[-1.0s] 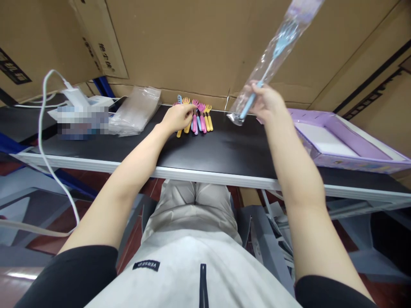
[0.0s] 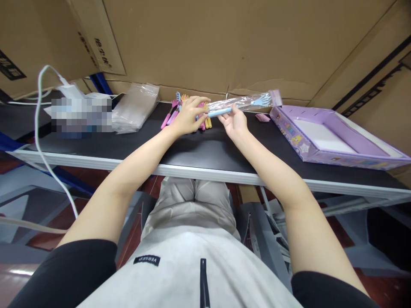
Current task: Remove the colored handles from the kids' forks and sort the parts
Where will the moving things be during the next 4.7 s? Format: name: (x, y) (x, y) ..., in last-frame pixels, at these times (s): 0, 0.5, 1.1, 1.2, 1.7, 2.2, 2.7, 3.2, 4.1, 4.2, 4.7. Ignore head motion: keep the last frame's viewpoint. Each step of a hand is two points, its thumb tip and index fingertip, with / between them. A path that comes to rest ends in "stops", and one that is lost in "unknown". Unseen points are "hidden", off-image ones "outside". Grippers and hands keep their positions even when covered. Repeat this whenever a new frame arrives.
light blue fork: (240, 106) (239, 107) (238, 107) (238, 107) (238, 106) (235, 108) (232, 107) (226, 110) (204, 94) (194, 92) (192, 105)
clear plastic sleeve: (243, 103) (243, 103) (240, 104) (240, 104) (240, 103) (239, 105) (239, 106) (241, 105) (276, 103) (275, 103) (237, 111)
small purple label card: (275, 98) (276, 99) (272, 100) (272, 100) (274, 100) (272, 104) (269, 105) (274, 105) (315, 112) (309, 113) (277, 110)
left hand: (212, 116)/(209, 117) (207, 117)/(207, 117) (211, 114)/(206, 116) (211, 114)/(206, 116) (206, 113)/(206, 114) (202, 114)/(202, 115) (200, 113)/(199, 114) (197, 114)/(195, 114) (193, 101)/(185, 103) (190, 101)/(185, 102) (194, 117)/(195, 114)
right hand: (233, 94)/(229, 103) (232, 94)/(229, 105) (232, 95)/(229, 104) (232, 95)/(229, 103) (233, 94)/(230, 103) (230, 95)/(228, 106) (230, 96)/(229, 106) (235, 99)/(234, 105) (279, 94)/(269, 95) (284, 99)/(275, 96) (253, 92)/(252, 100)

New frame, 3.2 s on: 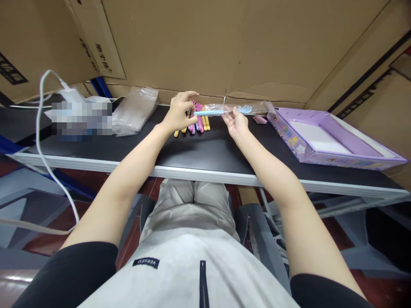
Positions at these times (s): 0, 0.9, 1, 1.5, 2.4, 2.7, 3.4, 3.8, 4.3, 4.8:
light blue fork: (224, 112) (202, 97) (193, 95) (190, 108) (191, 105) stops
clear plastic sleeve: (239, 108) (273, 106) (271, 106) (235, 114) (208, 144) (195, 150) (192, 156) (188, 154) (191, 144) (192, 143)
small purple label card: (270, 108) (310, 114) (305, 115) (271, 112) (198, 105) (200, 110) (207, 114) (232, 98) (263, 114) (260, 117)
left hand: (195, 117)/(193, 117) (191, 104)/(184, 106) (189, 104)/(184, 105) (193, 119)/(193, 116) (202, 110)/(198, 112) (201, 114)/(200, 113) (210, 118)/(206, 121) (207, 121)/(202, 123) (192, 111)/(190, 111) (192, 109)/(190, 111)
right hand: (233, 102)/(232, 107) (276, 97)/(266, 98) (280, 102)/(271, 98) (250, 95)/(249, 103) (196, 124)/(199, 126) (205, 114)/(209, 114) (208, 110)/(212, 112) (230, 103)/(232, 102) (269, 115)/(271, 108) (272, 114)/(279, 104)

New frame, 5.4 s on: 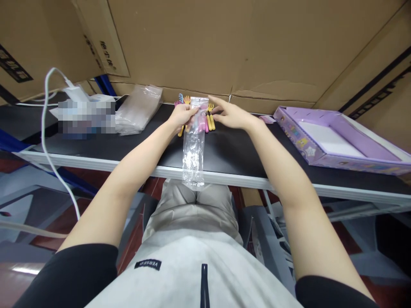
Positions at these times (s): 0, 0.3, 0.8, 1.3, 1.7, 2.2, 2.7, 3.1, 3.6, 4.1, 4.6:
clear plastic sleeve: (195, 144) (185, 143) (185, 141) (198, 123) (224, 97) (170, 45) (143, 104) (144, 114) (140, 108) stops
left hand: (204, 107)/(193, 114) (204, 105)/(195, 113) (202, 101)/(195, 111) (214, 112)/(203, 96) (209, 125)/(218, 103) (175, 78)/(169, 51) (155, 108)/(144, 97) (170, 99)/(158, 85) (177, 111)/(179, 117) (180, 118)/(179, 123) (186, 119)/(183, 120)
right hand: (214, 117)/(209, 104) (207, 124)/(200, 116) (205, 125)/(200, 117) (216, 107)/(213, 100) (238, 95)/(237, 85) (233, 108)/(234, 93) (225, 127)/(226, 120) (225, 128)/(225, 122) stops

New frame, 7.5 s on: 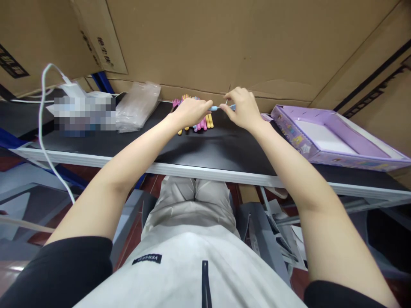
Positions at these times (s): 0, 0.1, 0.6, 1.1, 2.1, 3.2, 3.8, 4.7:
light blue fork head with metal shaft: (233, 108) (237, 109) (255, 115) (254, 110) (234, 122) (230, 101) (223, 105) (223, 107)
light blue fork handle: (213, 109) (215, 111) (215, 116) (214, 111) (199, 92) (208, 114) (180, 101) hidden
left hand: (206, 112)/(207, 110) (206, 114)/(209, 112) (208, 119)/(207, 117) (207, 114)/(204, 113) (204, 106)/(195, 101) (211, 120)/(208, 126) (187, 106)/(183, 100) unknown
right hand: (216, 106)/(223, 106) (212, 116)/(217, 115) (215, 121)/(222, 122) (214, 116)/(221, 119) (229, 125)/(229, 123) (229, 105)/(224, 108) (220, 115)/(214, 115) (221, 123)/(217, 121)

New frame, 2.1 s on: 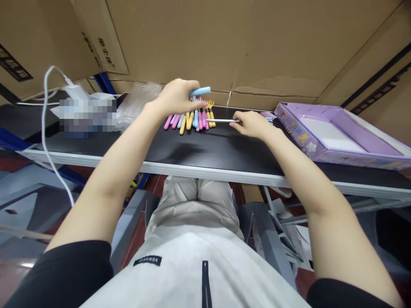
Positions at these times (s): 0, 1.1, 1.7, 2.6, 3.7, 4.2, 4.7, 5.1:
light blue fork head with metal shaft: (236, 121) (232, 99) (225, 104) stops
light blue fork handle: (200, 92) (210, 113) (181, 100) hidden (164, 106) hidden hidden hidden
left hand: (205, 105)/(197, 100) (213, 119)/(209, 126) (188, 105)/(184, 100) unknown
right hand: (231, 124)/(231, 122) (231, 104)/(226, 107) (222, 114)/(215, 115) (223, 122)/(218, 120) (225, 121)/(225, 116) (223, 120)/(222, 115) (218, 120)/(221, 115) (219, 121)/(220, 115)

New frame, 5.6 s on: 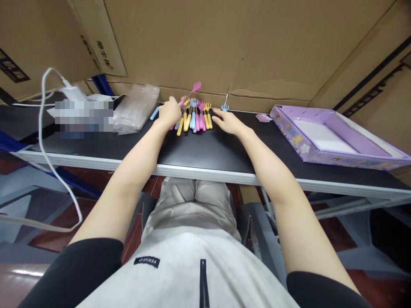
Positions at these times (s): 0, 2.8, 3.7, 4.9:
pink fork head with metal shaft: (196, 86) (259, 80) (256, 108) (271, 99)
pink fork handle: (180, 104) (219, 103) (215, 115) (216, 109)
left hand: (182, 105)/(176, 103) (220, 103)/(213, 113) (212, 118)/(209, 116) (215, 110)/(208, 117)
right hand: (209, 117)/(208, 111) (218, 85)/(229, 99) (218, 114)/(218, 115) (227, 105)/(232, 109)

